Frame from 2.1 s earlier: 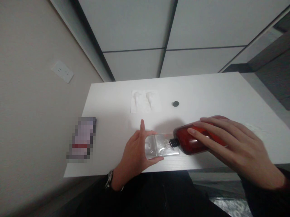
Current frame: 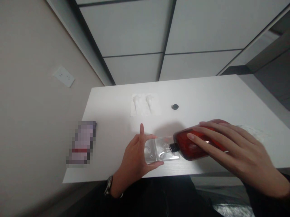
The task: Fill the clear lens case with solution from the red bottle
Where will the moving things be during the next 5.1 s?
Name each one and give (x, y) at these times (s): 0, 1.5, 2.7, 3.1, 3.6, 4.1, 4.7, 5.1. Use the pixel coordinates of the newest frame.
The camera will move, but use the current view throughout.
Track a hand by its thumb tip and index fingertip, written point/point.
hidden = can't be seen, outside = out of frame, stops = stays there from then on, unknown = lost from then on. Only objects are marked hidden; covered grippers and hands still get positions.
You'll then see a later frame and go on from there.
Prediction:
right hand: (211, 139)/(190, 136) (214, 140)/(190, 136) (217, 140)/(189, 137) (219, 139)/(197, 137) (220, 142)/(196, 137) (221, 140)/(197, 136) (222, 141)/(196, 137) (215, 141)/(194, 136)

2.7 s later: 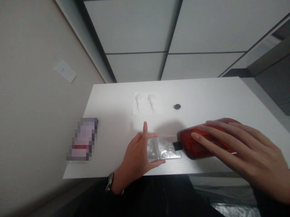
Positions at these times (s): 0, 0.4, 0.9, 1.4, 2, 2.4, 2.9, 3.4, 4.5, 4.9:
clear two-compartment lens case: (164, 148) (164, 148) (163, 148) (164, 148) (164, 149) (163, 148) (159, 147) (159, 147) (156, 144) (156, 144)
left hand: (162, 162)/(147, 122) (161, 163)/(147, 121) (161, 163)/(146, 122) (161, 163)/(146, 121) (162, 163)/(146, 121) (161, 163)/(146, 121) (167, 167)/(147, 119) (130, 158)/(121, 126) (146, 156)/(134, 128) (146, 156)/(135, 128)
right hand: (220, 141)/(193, 137) (223, 140)/(203, 136) (224, 142)/(202, 136) (225, 140)/(203, 135) (225, 142)/(201, 136) (219, 141)/(200, 135) (192, 151)/(200, 129) (199, 149)/(213, 128) (201, 143)/(200, 138) (204, 141)/(194, 136)

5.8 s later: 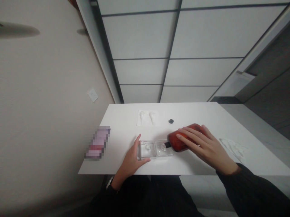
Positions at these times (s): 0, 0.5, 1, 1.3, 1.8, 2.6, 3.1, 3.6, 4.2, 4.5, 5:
red bottle: (184, 137) (184, 137) (183, 137) (184, 139) (184, 140) (171, 132) (162, 127) (159, 127) stops
left hand: (147, 159)/(140, 135) (147, 159)/(140, 135) (148, 159)/(140, 135) (148, 158)/(140, 135) (147, 158)/(141, 135) (147, 155)/(143, 136) (146, 153)/(141, 135) stops
right hand: (189, 141)/(177, 135) (191, 140)/(176, 134) (191, 140)/(176, 135) (188, 141)/(178, 133) (180, 146)/(184, 131) (171, 136)/(169, 124) (166, 130)/(158, 122) (163, 128)/(153, 124) (164, 127)/(150, 126) stops

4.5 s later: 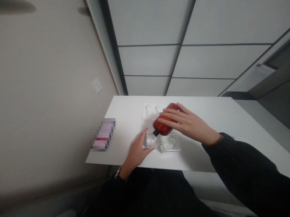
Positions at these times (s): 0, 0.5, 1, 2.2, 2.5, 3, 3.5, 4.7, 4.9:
red bottle: (167, 120) (167, 120) (167, 120) (181, 126) (193, 130) (193, 130) (193, 129) (184, 126) (175, 124)
left hand: (152, 146)/(148, 129) (152, 146)/(148, 129) (153, 146)/(148, 129) (152, 147)/(148, 131) (151, 151)/(147, 134) stops
right hand: (172, 121)/(158, 120) (172, 121)/(157, 120) (173, 121)/(157, 121) (185, 127)/(179, 117) (197, 133)/(188, 124) (199, 134)/(185, 128) (199, 133)/(181, 128) (186, 129)/(178, 118) (178, 128)/(168, 119)

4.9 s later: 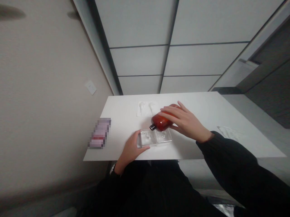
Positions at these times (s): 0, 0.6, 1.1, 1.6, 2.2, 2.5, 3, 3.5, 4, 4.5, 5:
red bottle: (165, 118) (159, 119) (159, 119) (159, 120) (179, 122) (182, 123) (180, 121) (178, 120) (176, 120) stops
right hand: (168, 121)/(158, 114) (166, 120)/(152, 118) (165, 120)/(150, 121) (165, 121)/(151, 120) (183, 125)/(173, 115) (187, 126)/(175, 119) (185, 124)/(169, 119) (185, 123)/(165, 122) (183, 124)/(164, 123) (173, 128)/(158, 129) (168, 131)/(155, 132)

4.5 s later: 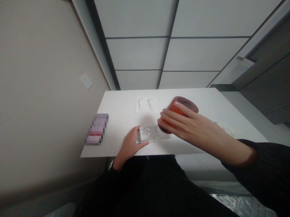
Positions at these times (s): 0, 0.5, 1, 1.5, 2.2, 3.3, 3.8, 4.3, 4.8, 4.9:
red bottle: (177, 115) (177, 115) (180, 120) (188, 133) (173, 117) (172, 115) stops
black bottle cap: (170, 107) (170, 107) (170, 107) (170, 107) (170, 107) (187, 99) (180, 105) stops
clear two-compartment lens case: (153, 133) (153, 133) (153, 133) (155, 131) (152, 119) (150, 118) stops
left hand: (146, 141)/(142, 127) (146, 141)/(142, 127) (147, 143)/(140, 121) (158, 141)/(158, 117) (153, 126)/(154, 103) (133, 102)/(131, 100) (125, 101)/(123, 100) (121, 102)/(119, 100) unknown
right hand: (173, 124)/(158, 124) (169, 127)/(155, 127) (182, 124)/(171, 114) (181, 137)/(187, 124) (168, 124)/(172, 110) (187, 100)/(184, 96) (178, 108)/(177, 105) (176, 108)/(175, 107) stops

